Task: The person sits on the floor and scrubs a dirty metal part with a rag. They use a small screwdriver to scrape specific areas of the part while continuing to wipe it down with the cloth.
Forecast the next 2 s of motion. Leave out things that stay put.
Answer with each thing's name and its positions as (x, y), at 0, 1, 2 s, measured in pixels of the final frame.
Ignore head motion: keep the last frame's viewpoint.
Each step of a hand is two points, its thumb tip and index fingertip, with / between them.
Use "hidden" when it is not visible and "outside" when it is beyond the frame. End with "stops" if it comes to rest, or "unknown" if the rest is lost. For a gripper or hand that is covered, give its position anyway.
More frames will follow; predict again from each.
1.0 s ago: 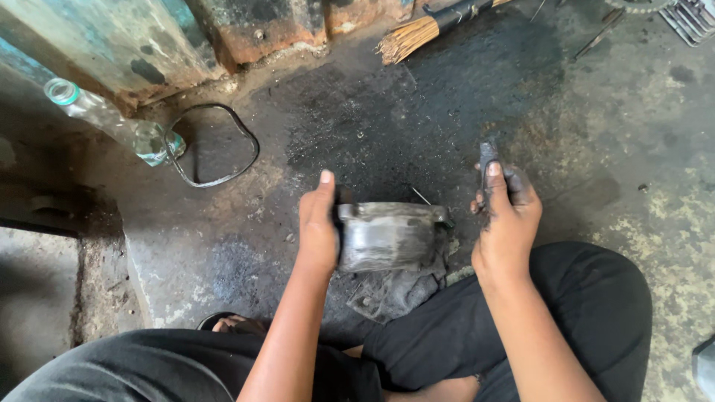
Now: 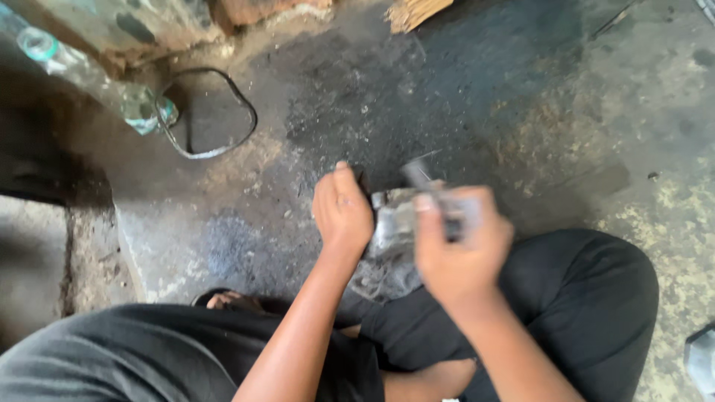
small flat metal scraper: (425, 186) (403, 209) (449, 191)
left hand: (342, 168)/(351, 183) (351, 173)/(360, 190) (324, 172)/(339, 191)
right hand: (420, 201)/(435, 205) (407, 216)/(419, 219) (436, 186)/(449, 187)

